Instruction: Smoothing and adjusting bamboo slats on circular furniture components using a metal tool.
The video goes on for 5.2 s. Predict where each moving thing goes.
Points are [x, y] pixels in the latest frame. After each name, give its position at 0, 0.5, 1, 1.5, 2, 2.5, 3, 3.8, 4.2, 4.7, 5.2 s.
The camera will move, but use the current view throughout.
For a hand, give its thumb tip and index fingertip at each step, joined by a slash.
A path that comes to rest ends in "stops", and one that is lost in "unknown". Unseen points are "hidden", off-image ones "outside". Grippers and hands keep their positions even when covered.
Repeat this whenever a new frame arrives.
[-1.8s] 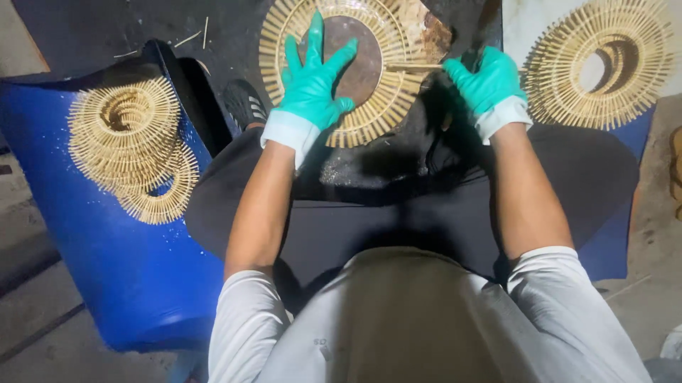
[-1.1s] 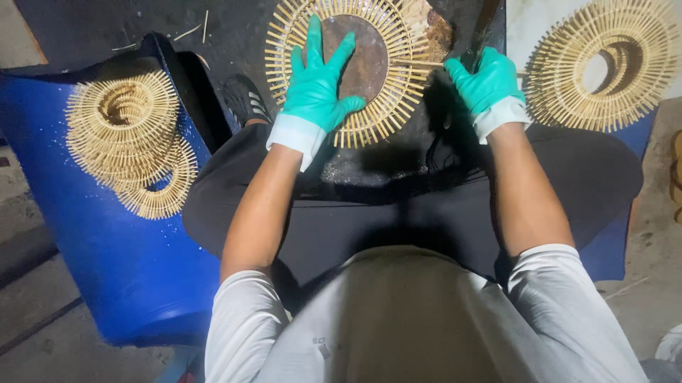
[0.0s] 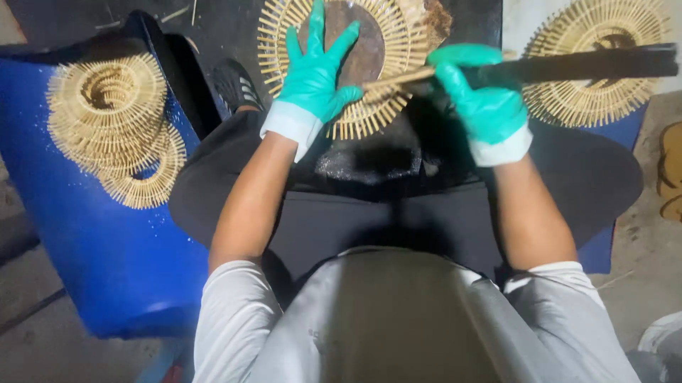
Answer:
long dark metal blade: [543, 70] [515, 41] [479, 54] [441, 160] [450, 161] [487, 57] [484, 69] [492, 108] [475, 45] [460, 130] [445, 154]
flat bamboo stick: [428, 72] [459, 53] [446, 59] [420, 150] [437, 148] [451, 67] [444, 77] [453, 99] [456, 50] [430, 122] [418, 139]
left hand: [361, 97]/[357, 26] [357, 100]/[352, 34] [365, 97]/[352, 26] [366, 94]/[350, 25] [364, 96]/[352, 26] [366, 95]/[347, 24] [365, 97]/[352, 27] [357, 102]/[355, 40] [366, 96]/[344, 30] stops
right hand: [444, 71]/[440, 61] [476, 51]/[481, 50] [456, 62]/[476, 54] [438, 145]/[424, 134] [447, 138]/[431, 131] [460, 67]/[485, 59] [453, 87]/[458, 89] [477, 107]/[466, 106] [458, 55]/[494, 43] [445, 124]/[442, 108] [434, 143]/[425, 133]

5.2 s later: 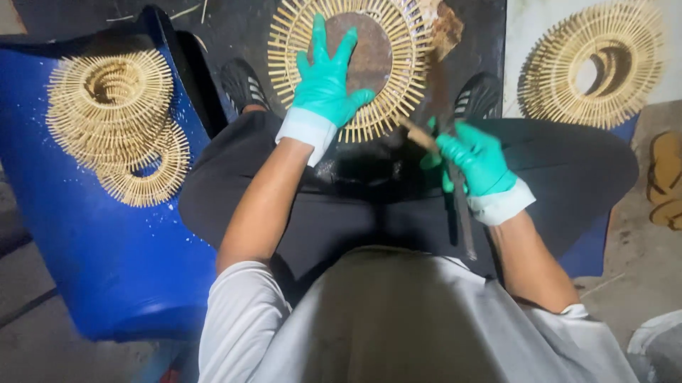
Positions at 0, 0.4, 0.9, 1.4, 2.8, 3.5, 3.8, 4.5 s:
long dark metal blade: [452, 154] [487, 52] [479, 57] [549, 72] [466, 43] [474, 42] stops
flat bamboo stick: [425, 139] [469, 51] [455, 55] [441, 65] [447, 52] [454, 51] stops
right hand: [441, 143]/[432, 134] [470, 48]/[497, 36] [461, 50]/[483, 42] [453, 62]/[454, 52] [447, 48]/[471, 37] [449, 45]/[471, 31] [453, 49]/[480, 49] [456, 47]/[486, 42]

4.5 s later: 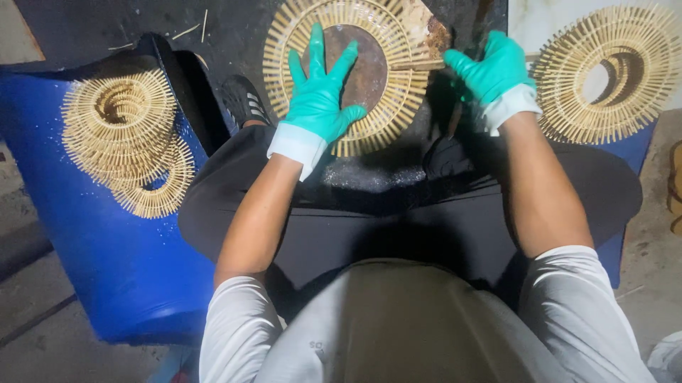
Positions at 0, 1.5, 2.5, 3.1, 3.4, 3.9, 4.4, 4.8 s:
spoked bamboo ring on a round metal disc: [346, 70] [341, 80] [338, 75] [333, 76] [338, 77] [353, 81] [359, 80] [355, 70]
long dark metal blade: [471, 55] [458, 53] [459, 56] [504, 24] [515, 20] [464, 26] outside outside
flat bamboo stick: [450, 64] [447, 52] [450, 50] outside outside [478, 16] [449, 14] [449, 14]
left hand: [366, 115]/[353, 45] [358, 120]/[327, 67] [352, 120]/[337, 68] [348, 119]/[335, 69] [349, 123]/[337, 76] [324, 120]/[279, 87] [365, 84]/[326, 21] [374, 58]/outside
right hand: [449, 57]/[480, 52] [439, 53]/[465, 40] [441, 54]/[469, 43] [462, 5]/[465, 4] outside [471, 10]/[499, 4] outside outside

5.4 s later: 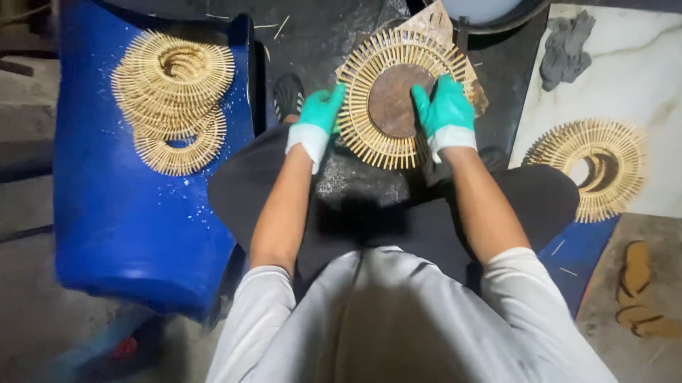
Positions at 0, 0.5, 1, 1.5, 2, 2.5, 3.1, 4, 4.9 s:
spoked bamboo ring on a round metal disc: [404, 99] [478, 121] [421, 94] [392, 102] [387, 100] [385, 99] [388, 102] [391, 96] [392, 93]
long dark metal blade: [461, 48] [458, 63] [456, 74] [454, 84] [493, 135] [484, 212] [456, 192] [454, 188] [455, 185]
flat bamboo stick: [459, 98] [459, 98] [459, 98] [459, 98] [459, 98] [459, 98] [461, 112] [464, 126] [463, 123]
left hand: [345, 88]/[341, 96] [477, 149]/[481, 116] [415, 108]/[421, 94] [406, 140]/[403, 79] [398, 134]/[393, 75] [410, 131]/[414, 74] [401, 137]/[423, 82] [411, 131]/[420, 70] [411, 131]/[423, 71]
right hand: [417, 88]/[438, 84] [486, 99]/[470, 93] [458, 119]/[466, 112] [453, 116]/[456, 112] [493, 129]/[482, 127] [496, 193]/[510, 166] [462, 172]/[457, 161] [457, 171]/[457, 158] [456, 170]/[457, 159]

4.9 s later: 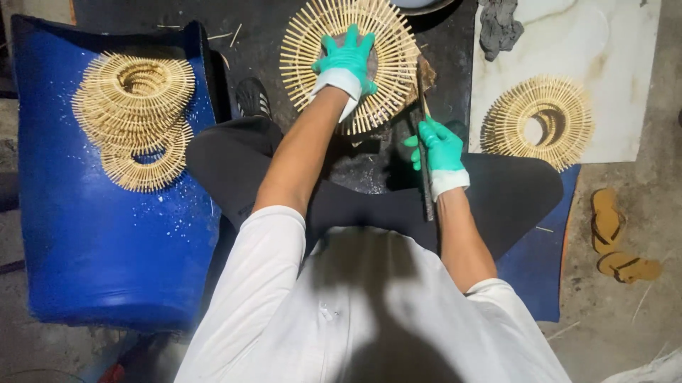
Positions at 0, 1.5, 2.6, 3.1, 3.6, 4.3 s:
left hand: [373, 97]/[375, 37] [376, 99]/[384, 53] [380, 96]/[381, 42] [383, 100]/[385, 47] [380, 105]/[382, 44] [382, 105]/[382, 42]

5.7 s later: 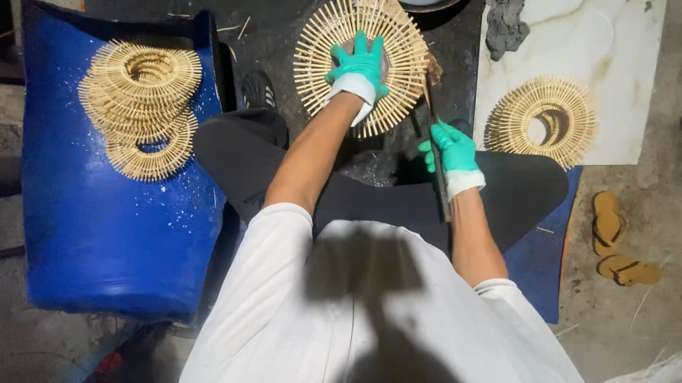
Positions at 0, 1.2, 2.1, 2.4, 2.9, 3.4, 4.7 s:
left hand: [385, 99]/[382, 45] [381, 99]/[379, 49] [378, 98]/[379, 48] [376, 102]/[374, 41] [374, 100]/[376, 47] [372, 102]/[371, 42] [370, 94]/[355, 38]

